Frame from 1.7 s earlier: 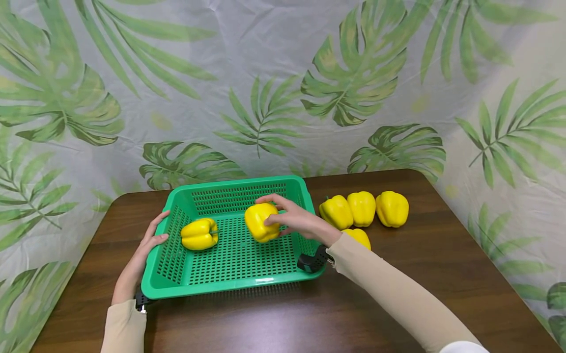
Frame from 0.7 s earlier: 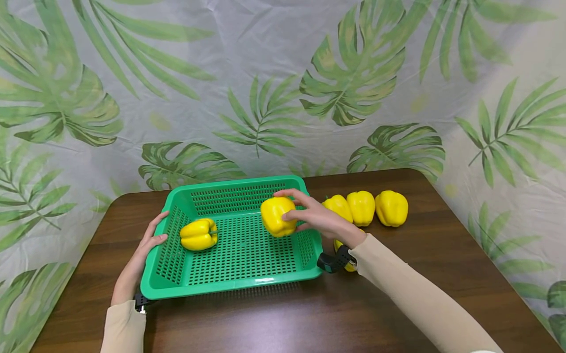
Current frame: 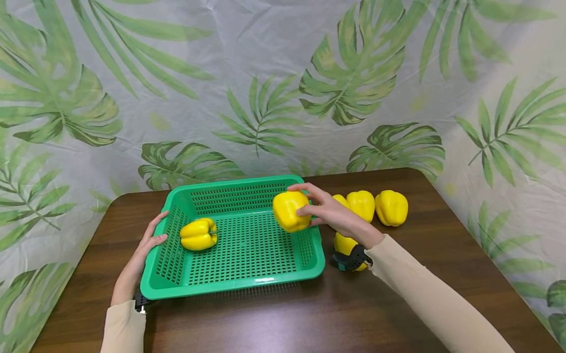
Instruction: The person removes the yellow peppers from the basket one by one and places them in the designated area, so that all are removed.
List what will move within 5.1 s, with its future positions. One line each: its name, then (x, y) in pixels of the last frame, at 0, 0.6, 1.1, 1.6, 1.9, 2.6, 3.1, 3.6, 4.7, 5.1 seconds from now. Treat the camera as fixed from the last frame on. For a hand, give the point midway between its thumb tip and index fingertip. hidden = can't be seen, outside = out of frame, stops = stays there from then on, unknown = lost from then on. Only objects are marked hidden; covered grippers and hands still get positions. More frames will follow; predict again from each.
yellow bell pepper: (291, 211) (306, 208) (316, 207) (328, 209) (336, 208) (353, 212) (366, 214) (375, 218) (384, 237) (382, 241)
right hand: (296, 199) (312, 196) (324, 196) (336, 197) (343, 197) (361, 201) (373, 203) (383, 206) (392, 227) (390, 231)

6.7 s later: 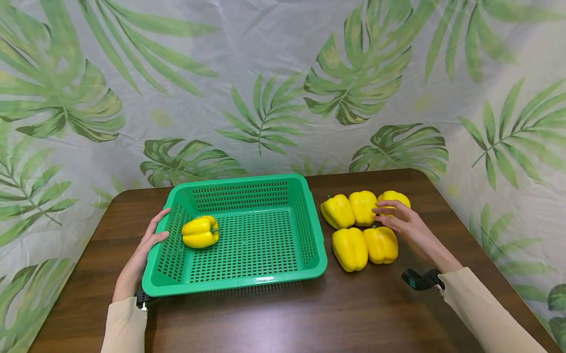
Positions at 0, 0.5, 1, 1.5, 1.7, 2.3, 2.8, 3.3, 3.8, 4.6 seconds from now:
right hand: (381, 210) (359, 205) (336, 202) (314, 201) (302, 201) (275, 203) (252, 208) (232, 219) (216, 228) (210, 228)

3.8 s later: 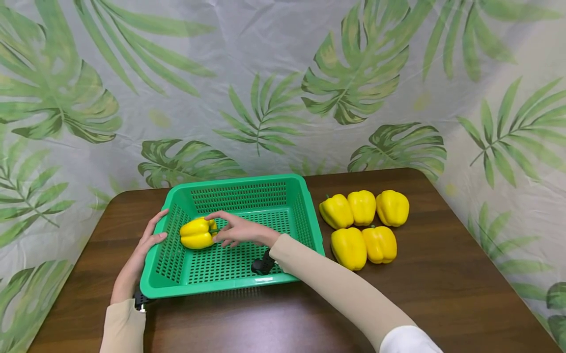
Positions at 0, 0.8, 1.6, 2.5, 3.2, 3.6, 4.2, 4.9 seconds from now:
yellow bell pepper: (198, 233) (198, 233) (217, 237) (223, 237) (229, 230) (233, 227) (241, 225) (253, 220)
right hand: (214, 228) (208, 229) (221, 228) (221, 229) (228, 220) (234, 217) (242, 214) (255, 207)

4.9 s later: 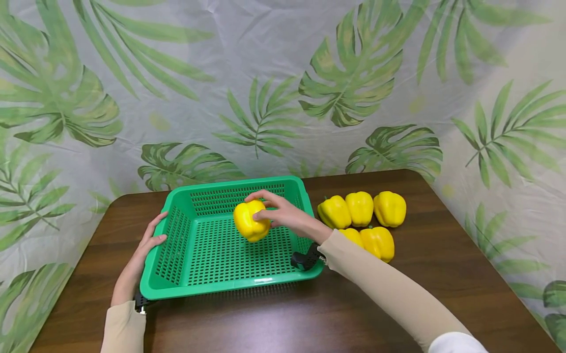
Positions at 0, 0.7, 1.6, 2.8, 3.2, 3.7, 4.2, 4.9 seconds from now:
yellow bell pepper: (252, 221) (267, 216) (288, 211) (315, 207) (325, 206) (338, 208) (354, 211) (376, 216)
right hand: (253, 209) (270, 203) (292, 198) (321, 194) (331, 193) (344, 195) (359, 198) (382, 202)

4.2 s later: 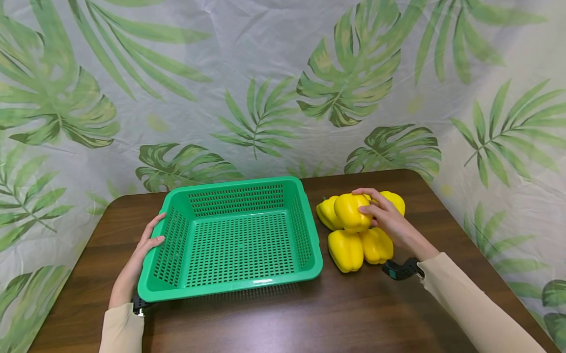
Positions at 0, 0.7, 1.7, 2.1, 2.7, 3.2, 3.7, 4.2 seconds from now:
yellow bell pepper: (353, 212) (375, 216) (405, 222) (409, 228) (406, 236) stops
right hand: (358, 199) (381, 202) (414, 208) (418, 216) (413, 224) (411, 228) (411, 227) (412, 222)

